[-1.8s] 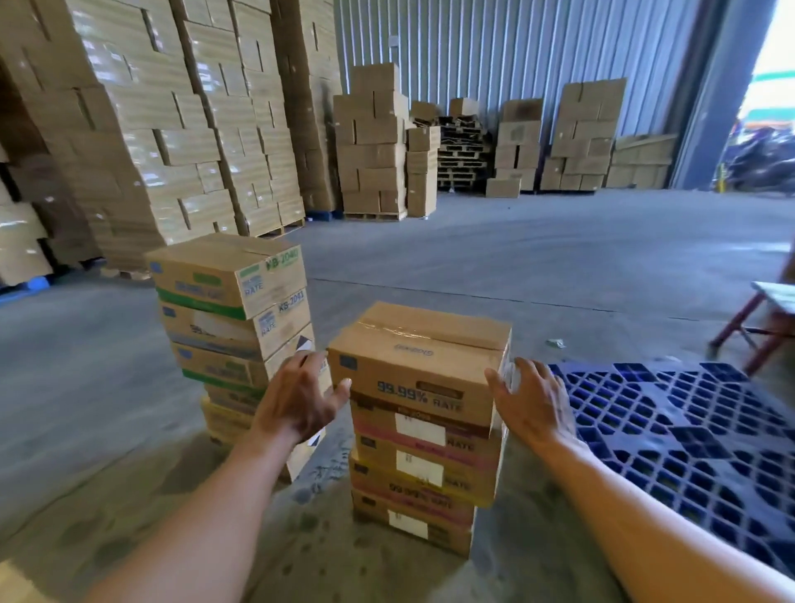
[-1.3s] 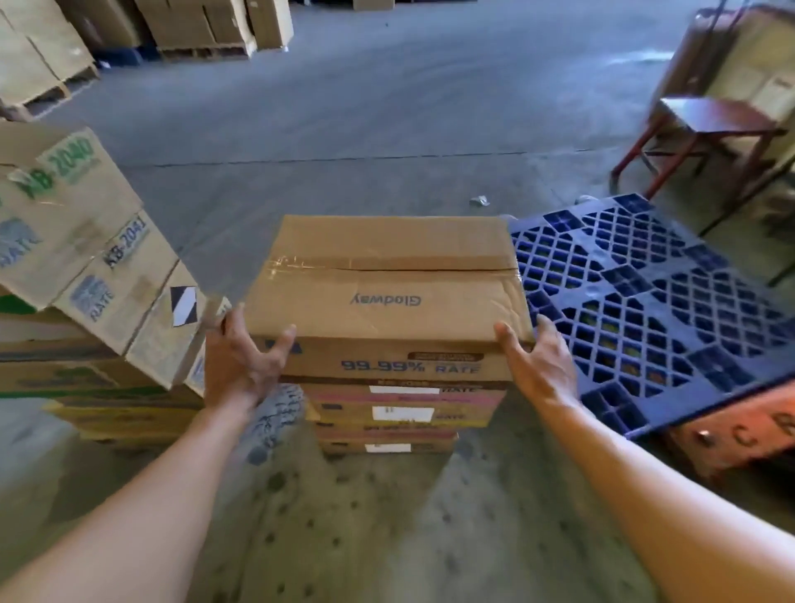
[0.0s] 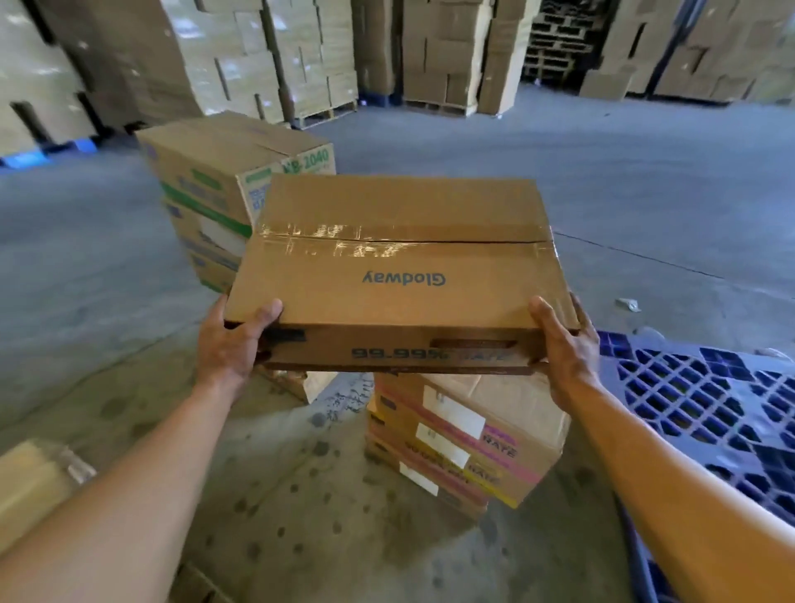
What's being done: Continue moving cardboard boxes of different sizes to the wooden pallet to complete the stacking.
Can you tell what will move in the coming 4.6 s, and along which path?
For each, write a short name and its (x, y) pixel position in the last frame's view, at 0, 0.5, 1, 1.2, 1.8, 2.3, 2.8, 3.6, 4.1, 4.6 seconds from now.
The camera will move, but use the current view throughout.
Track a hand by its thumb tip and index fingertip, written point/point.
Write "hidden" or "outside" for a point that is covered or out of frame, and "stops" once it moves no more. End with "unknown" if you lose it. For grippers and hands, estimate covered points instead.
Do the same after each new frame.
Glodway cardboard box with brown stripe: (400, 267) (204, 428) outside outside outside outside outside (202, 591) stops
left hand: (280, 298)/(259, 291) outside outside outside outside outside outside outside (305, 396)/(288, 371) (419, 361)/(388, 336)
right hand: (534, 297)/(567, 287) (341, 435)/(371, 384) outside/(297, 541) (223, 582)/(252, 527) outside/(209, 585) outside/(218, 600) outside/(226, 601) (248, 457)/(291, 431) (501, 442)/(538, 433) (542, 425)/(586, 446)

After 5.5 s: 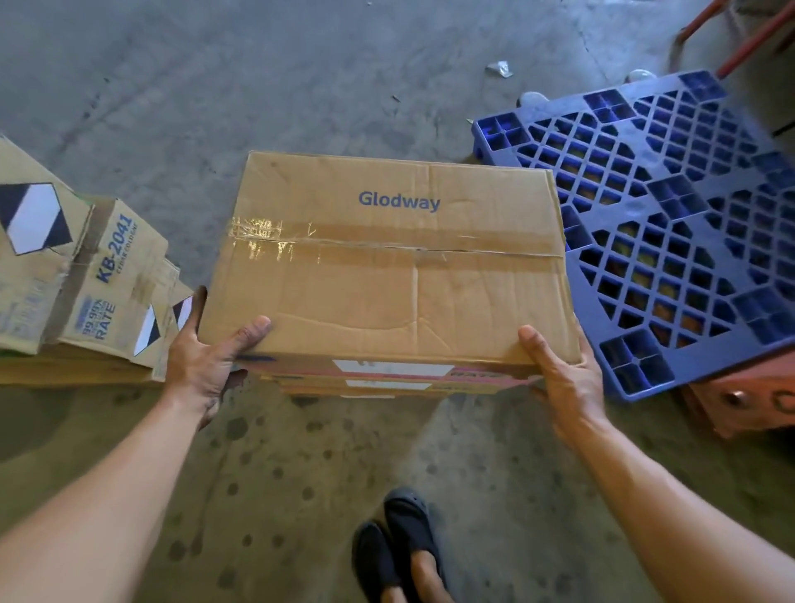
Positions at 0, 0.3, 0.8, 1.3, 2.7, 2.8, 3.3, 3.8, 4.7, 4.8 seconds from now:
Glodway box with pink stripe and white label: (395, 264) (393, 264) (380, 158) hidden hidden hidden hidden hidden hidden hidden
left hand: (269, 318)/(221, 284) (255, 307)/(227, 281) (86, 277)/(13, 215) unknown
right hand: (527, 330)/(565, 308) (545, 316)/(578, 304) (709, 219)/(724, 189) unknown

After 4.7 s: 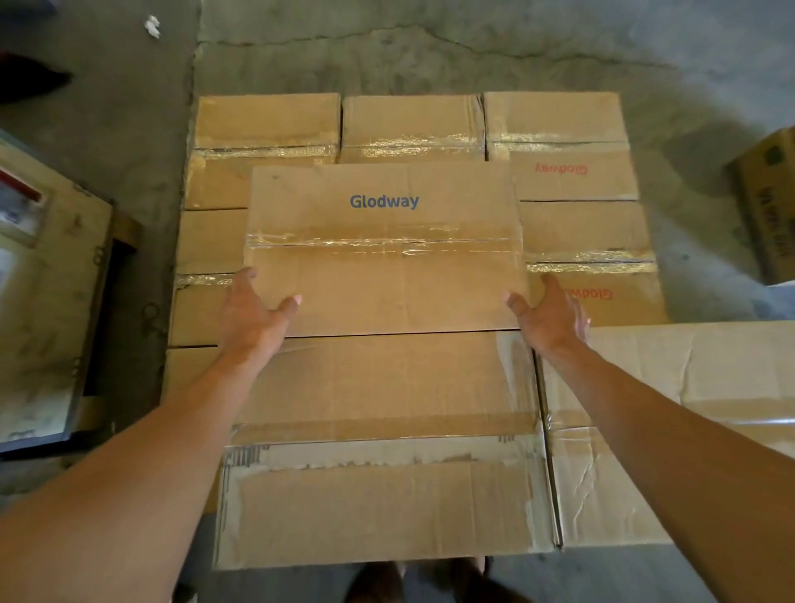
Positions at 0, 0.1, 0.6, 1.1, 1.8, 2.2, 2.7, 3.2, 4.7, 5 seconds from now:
left hand: (297, 295)/(253, 270) (310, 287)/(278, 262) (686, 54)/outside unknown
right hand: (502, 290)/(536, 284) (534, 273)/(563, 266) outside unknown

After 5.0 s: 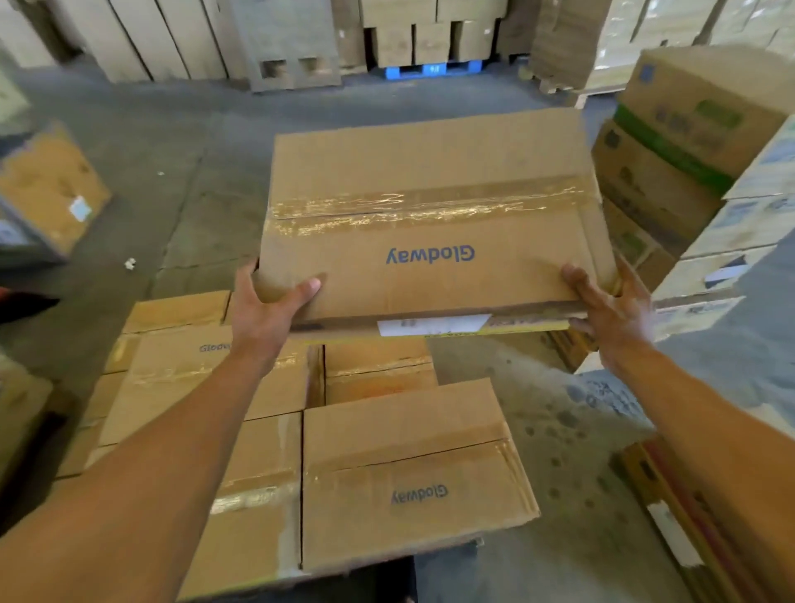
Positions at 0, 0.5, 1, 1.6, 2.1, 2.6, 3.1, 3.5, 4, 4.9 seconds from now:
Glodway box with yellow stripe and white label: (432, 224) (402, 293) (388, 323) (388, 339) (403, 337) stops
Glodway box with pink stripe, no label: (708, 504) (708, 504) (708, 504) (708, 504) (708, 504) (708, 504) (708, 504) (708, 504) (708, 504) (766, 508)
left hand: (320, 277)/(265, 261) (331, 334)/(303, 322) (330, 359)/(301, 357) (334, 396)/(298, 382) (340, 380)/(307, 365) (526, 361)/(500, 339) outside outside (793, 444)/(764, 422) (717, 450)/(676, 415)
right hand: (567, 260)/(595, 238) (479, 308)/(498, 302) (461, 337)/(484, 334) (462, 365)/(479, 362) (464, 365)/(484, 358) (679, 394)/(708, 386) outside outside outside outside

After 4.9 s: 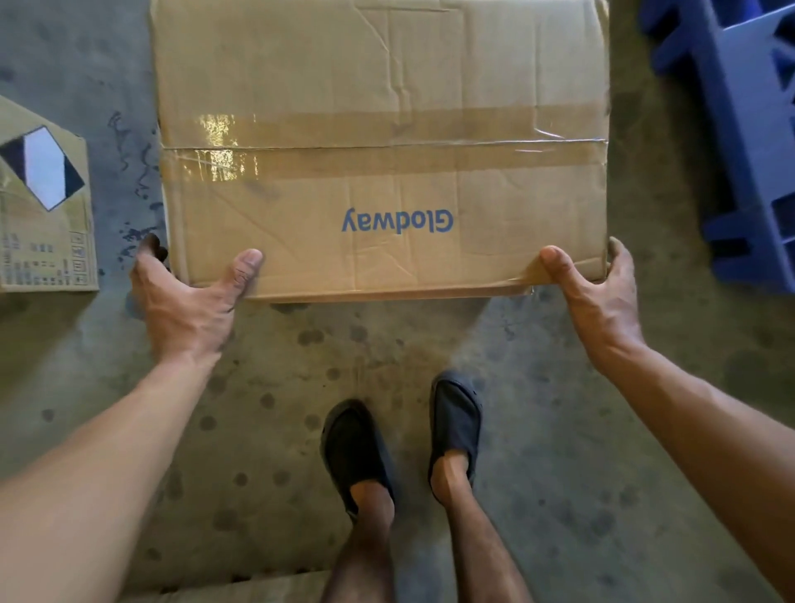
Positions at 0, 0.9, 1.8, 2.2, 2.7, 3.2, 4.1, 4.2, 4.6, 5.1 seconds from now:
Glodway box with pink stripe, no label: (385, 149) (417, 51) hidden hidden hidden hidden hidden hidden hidden outside
left hand: (253, 246)/(165, 239) outside unknown
right hand: (549, 242)/(606, 233) outside unknown

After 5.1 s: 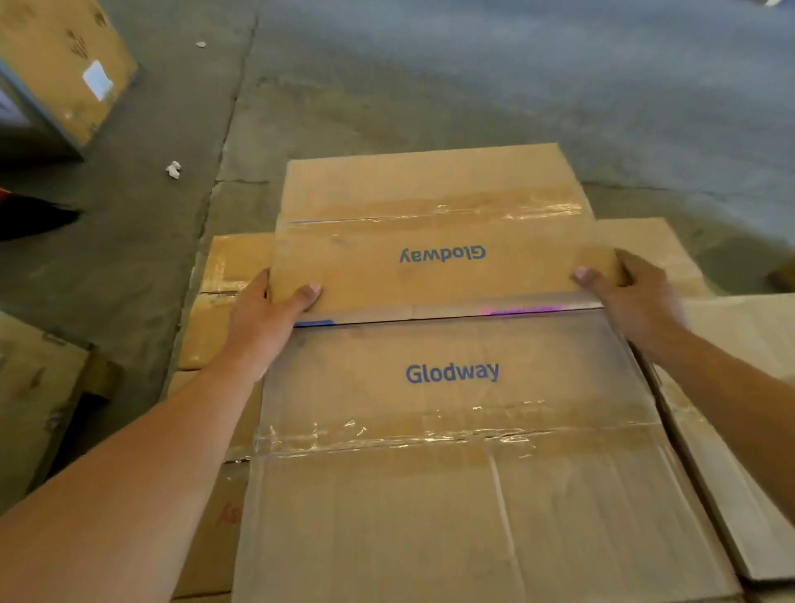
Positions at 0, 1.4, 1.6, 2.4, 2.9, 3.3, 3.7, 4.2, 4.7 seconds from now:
Glodway box with pink stripe, no label: (435, 234) (593, 279) (593, 279) (593, 279) hidden hidden hidden hidden hidden

